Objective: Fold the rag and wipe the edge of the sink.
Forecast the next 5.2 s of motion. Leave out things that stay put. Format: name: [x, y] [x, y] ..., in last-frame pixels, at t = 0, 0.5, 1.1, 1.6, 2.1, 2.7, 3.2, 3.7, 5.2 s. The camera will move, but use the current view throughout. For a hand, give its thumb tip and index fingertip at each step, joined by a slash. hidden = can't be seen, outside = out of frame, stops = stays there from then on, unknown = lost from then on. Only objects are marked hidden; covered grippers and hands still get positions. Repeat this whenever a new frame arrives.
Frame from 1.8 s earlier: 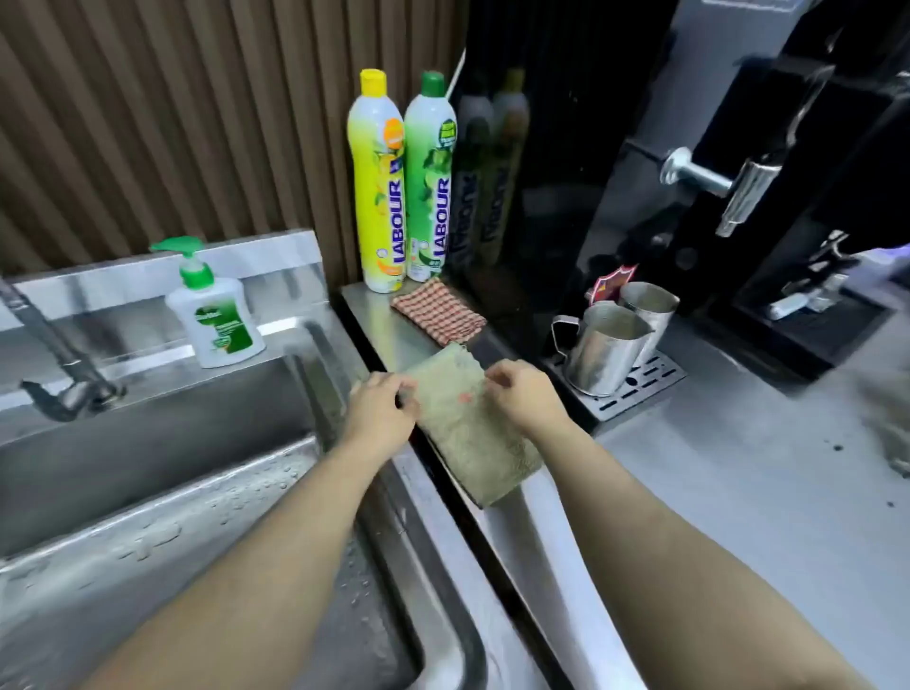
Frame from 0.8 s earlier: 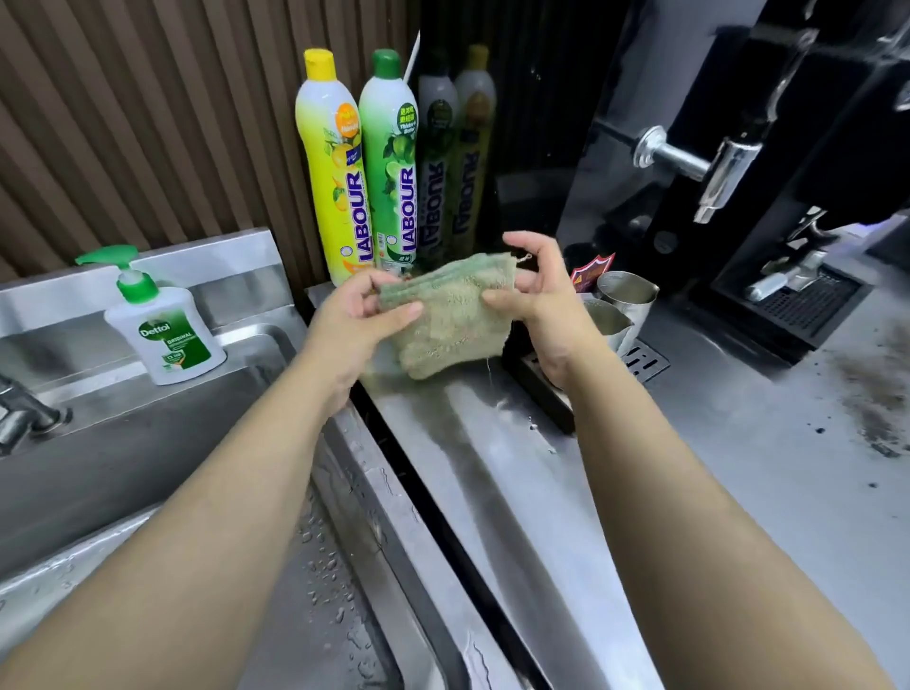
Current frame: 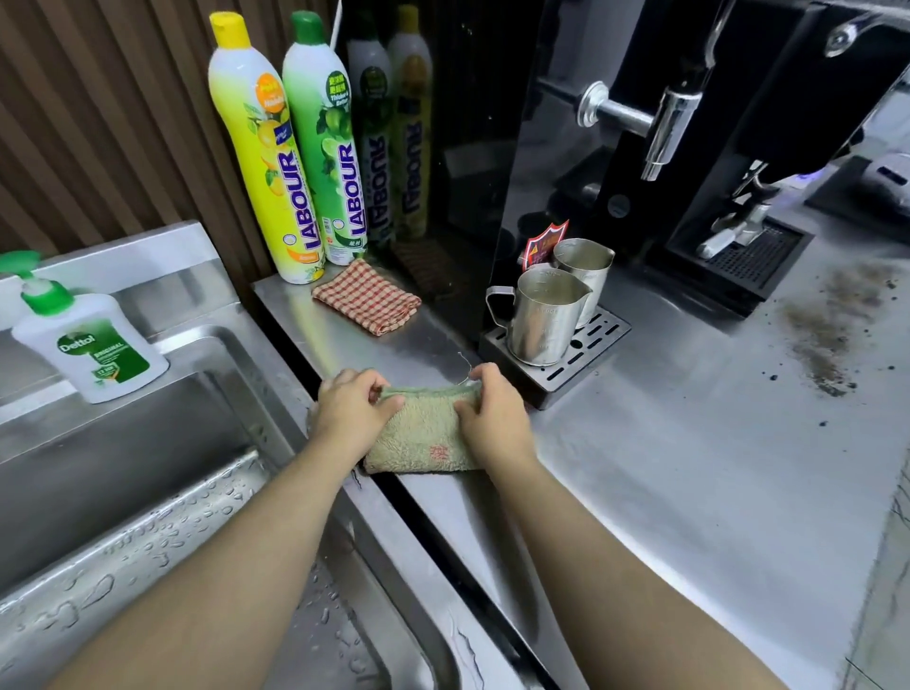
green cleaning rag: [422, 430] [400, 432] outside outside outside outside outside outside outside
left hand: [402, 391]/[386, 386] [395, 389]/[384, 368] outside outside outside outside outside outside outside
right hand: [464, 401]/[469, 375] [405, 415]/[412, 409] outside outside outside outside outside outside outside

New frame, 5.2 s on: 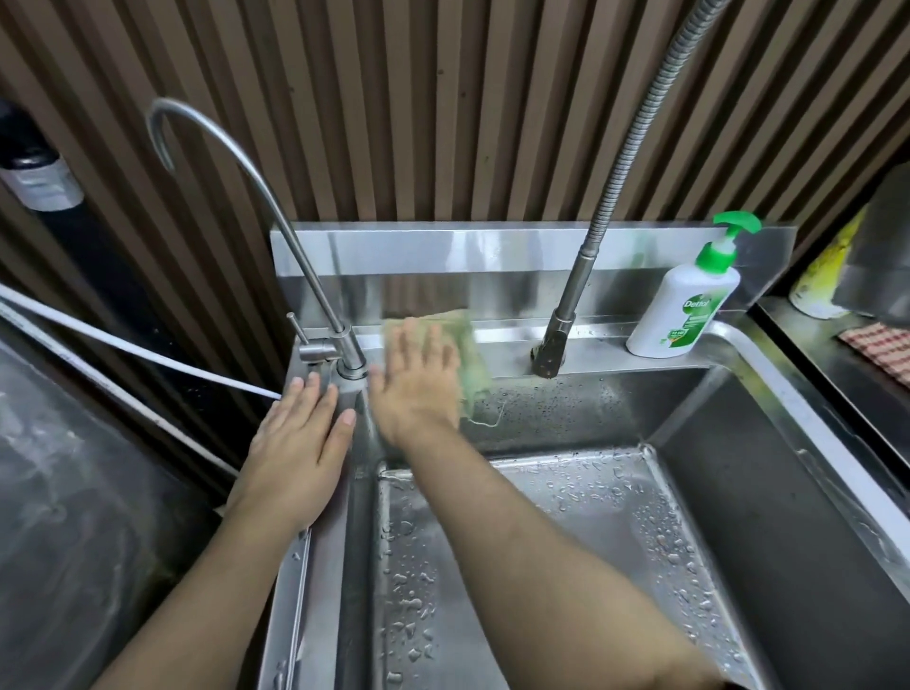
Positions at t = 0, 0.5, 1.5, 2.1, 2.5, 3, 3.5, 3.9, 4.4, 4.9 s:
green cleaning rag: [435, 356] [500, 360] [390, 259] [435, 259] [553, 290] [521, 332] [477, 371] [503, 362] [476, 361] [418, 385]
left hand: [346, 417]/[328, 376] [348, 414]/[330, 379] [338, 409]/[328, 365] [342, 408]/[329, 369] [344, 412]/[330, 376] [345, 410]/[334, 376] [340, 410]/[328, 380] [334, 412]/[330, 376] [344, 416]/[329, 371] [323, 579]/[309, 502]
right hand: [377, 358]/[400, 319] [467, 357]/[472, 338] [394, 315]/[344, 298] [397, 302]/[381, 249] [525, 260]/[573, 279] [492, 336]/[531, 298] [416, 381]/[444, 336] [448, 365]/[474, 329] [407, 385]/[434, 335] [409, 394]/[397, 361]

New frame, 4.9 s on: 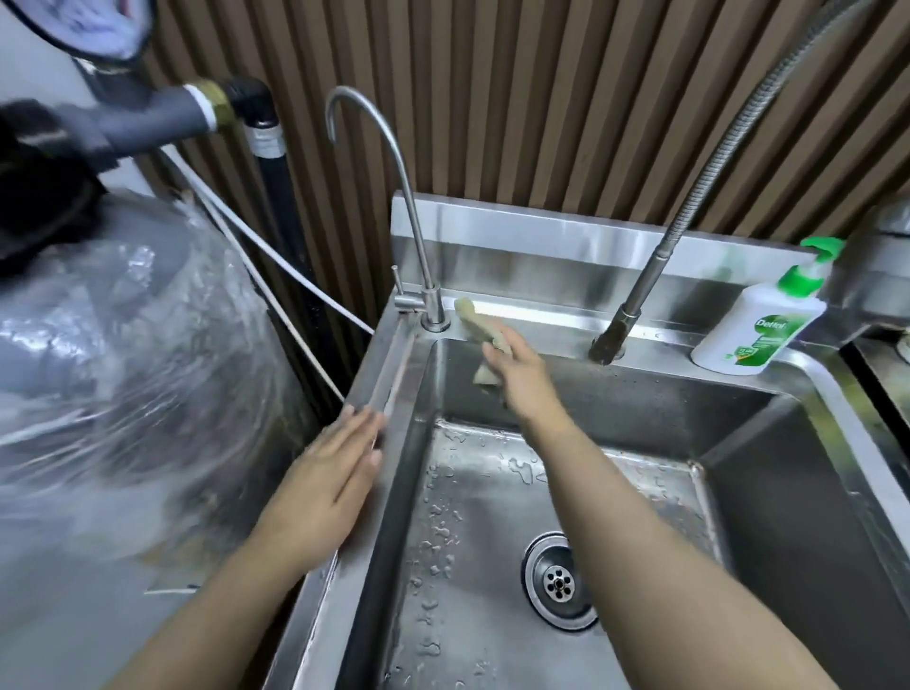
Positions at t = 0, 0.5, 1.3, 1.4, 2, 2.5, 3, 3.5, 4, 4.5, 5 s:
green cleaning rag: [483, 341] [385, 346] [386, 346] [390, 349] [350, 484] [353, 482] [346, 490] [342, 506] [277, 650] outside outside
left hand: [385, 454]/[382, 408] [362, 513]/[362, 459] [360, 519]/[363, 463] [360, 519]/[362, 464] outside/[325, 601] outside/[326, 605] outside/[279, 672] outside outside outside outside
right hand: [475, 347]/[470, 318] [380, 340]/[367, 316] [394, 356]/[359, 327] [389, 372]/[355, 335] [349, 511]/[307, 474] [357, 497]/[317, 465] [340, 511]/[304, 473] [328, 523]/[308, 476] outside/[230, 637] outside outside

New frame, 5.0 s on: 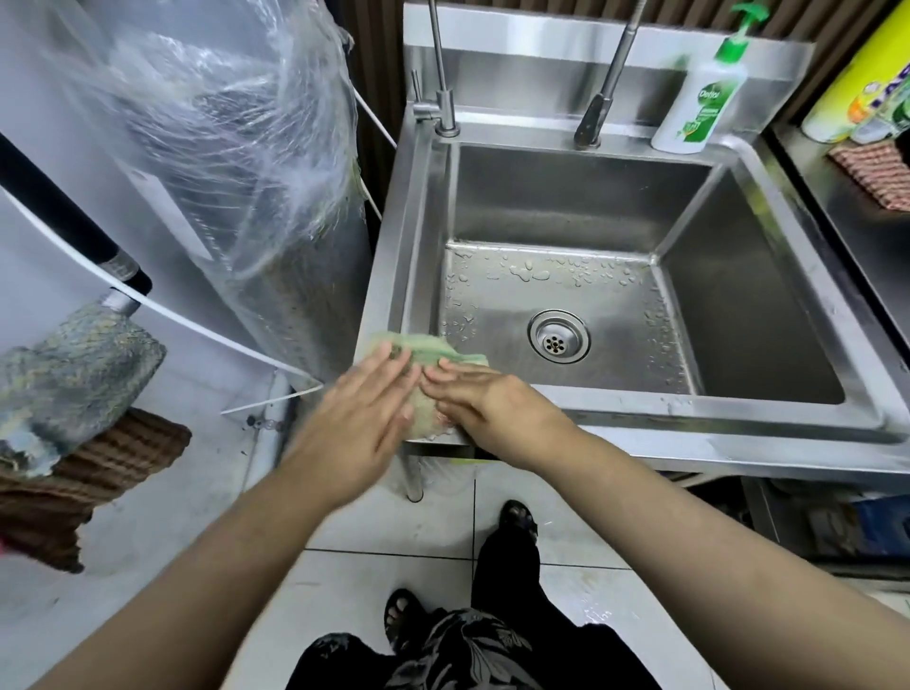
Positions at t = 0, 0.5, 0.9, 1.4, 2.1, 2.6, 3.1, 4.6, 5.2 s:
green cleaning rag: [422, 384] [446, 398] [471, 403] [539, 416] [664, 416] [718, 419] [825, 423] [903, 365] [839, 286]
left hand: [415, 400]/[412, 368] [432, 416]/[433, 383] [374, 407]/[386, 367] [378, 377]/[383, 335] [481, 436]/[478, 390] [484, 431]/[476, 393] [642, 439]/[618, 405] [848, 470]/[836, 429] [897, 392]/[907, 365]
right hand: [441, 402]/[425, 377] [455, 433]/[448, 421] [461, 417]/[468, 397] [510, 450]/[510, 408] [612, 417]/[618, 394] [663, 412]/[667, 391] [776, 416]/[755, 388] [898, 378]/[849, 342] [831, 298]/[802, 271]

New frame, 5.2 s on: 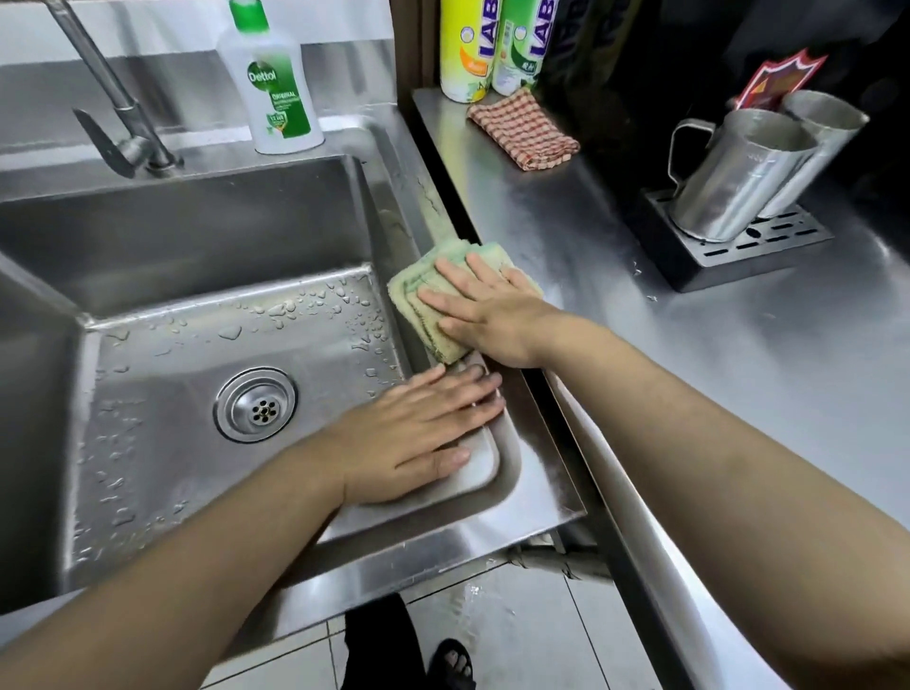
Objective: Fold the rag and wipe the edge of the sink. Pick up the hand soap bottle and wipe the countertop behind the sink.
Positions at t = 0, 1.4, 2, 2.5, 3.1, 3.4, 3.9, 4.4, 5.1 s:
green cleaning rag: [455, 294] [386, 134] [382, 126] [379, 121] [232, 133] [218, 144] [208, 139] [375, 140] [313, 86]
white Dettol hand soap pump bottle: [270, 88] [270, 88] [270, 88] [272, 87] [105, 190] [131, 203] [145, 207] [229, 181] [198, 200]
left hand: [473, 449]/[506, 391] [405, 279]/[439, 249] [401, 242]/[424, 209] [281, 74]/[241, 40] [137, 187]/[60, 154] [144, 202]/[83, 174] [155, 213]/[99, 171] [247, 178]/[194, 145] [206, 201]/[163, 171]
right hand: [443, 314]/[419, 284] [376, 147]/[361, 130] [369, 141]/[356, 122] [363, 135]/[382, 106] [202, 158]/[208, 124] [208, 169]/[188, 148] [193, 172]/[188, 123] [366, 148]/[381, 126] [334, 113]/[296, 74]

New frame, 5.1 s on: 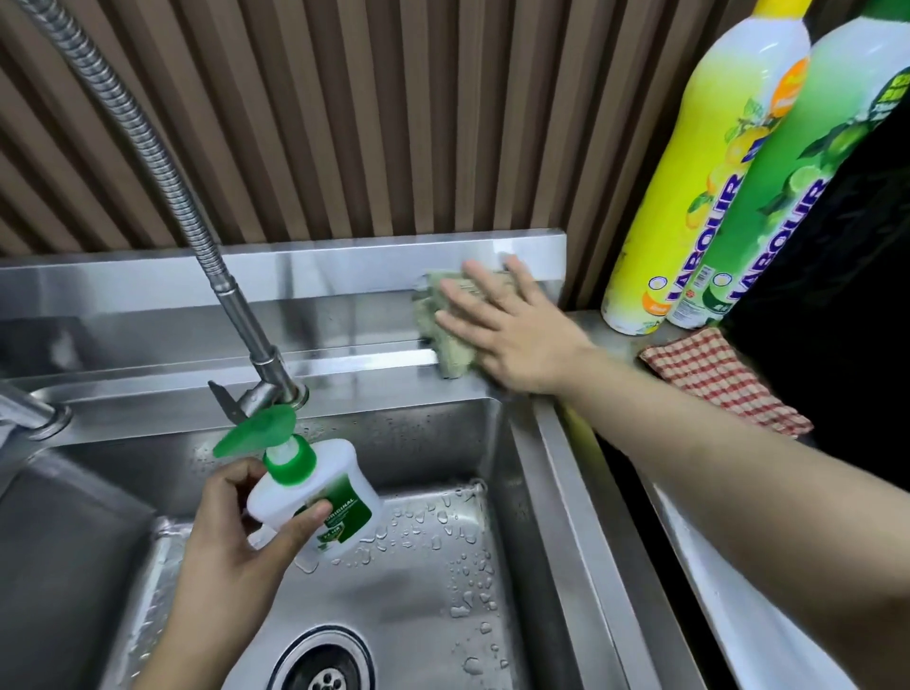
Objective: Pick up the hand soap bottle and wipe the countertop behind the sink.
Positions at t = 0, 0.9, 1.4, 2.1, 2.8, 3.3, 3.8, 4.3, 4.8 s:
green cleaning rag: [462, 320] [327, 381] [493, 360] [431, 284] [491, 276] [261, 321] [394, 324] [474, 293] [393, 296]
white Dettol hand soap pump bottle: [316, 497] [275, 516] [328, 500] [306, 507] [283, 486] [284, 483] [301, 491] [359, 483] [333, 508]
left hand: [328, 524]/[285, 474] [294, 529]/[241, 497] [347, 518]/[296, 478] [334, 524]/[279, 483] [305, 496]/[252, 463] [314, 498]/[255, 464] [308, 514]/[267, 467] [375, 506]/[335, 459] [343, 535]/[309, 482]
right hand: [480, 349]/[445, 307] [326, 398]/[306, 360] [492, 369]/[483, 333] [405, 336]/[425, 260] [476, 325]/[479, 248] [296, 347]/[243, 333] [429, 344]/[365, 322] [478, 319]/[458, 273] [432, 321]/[371, 272]

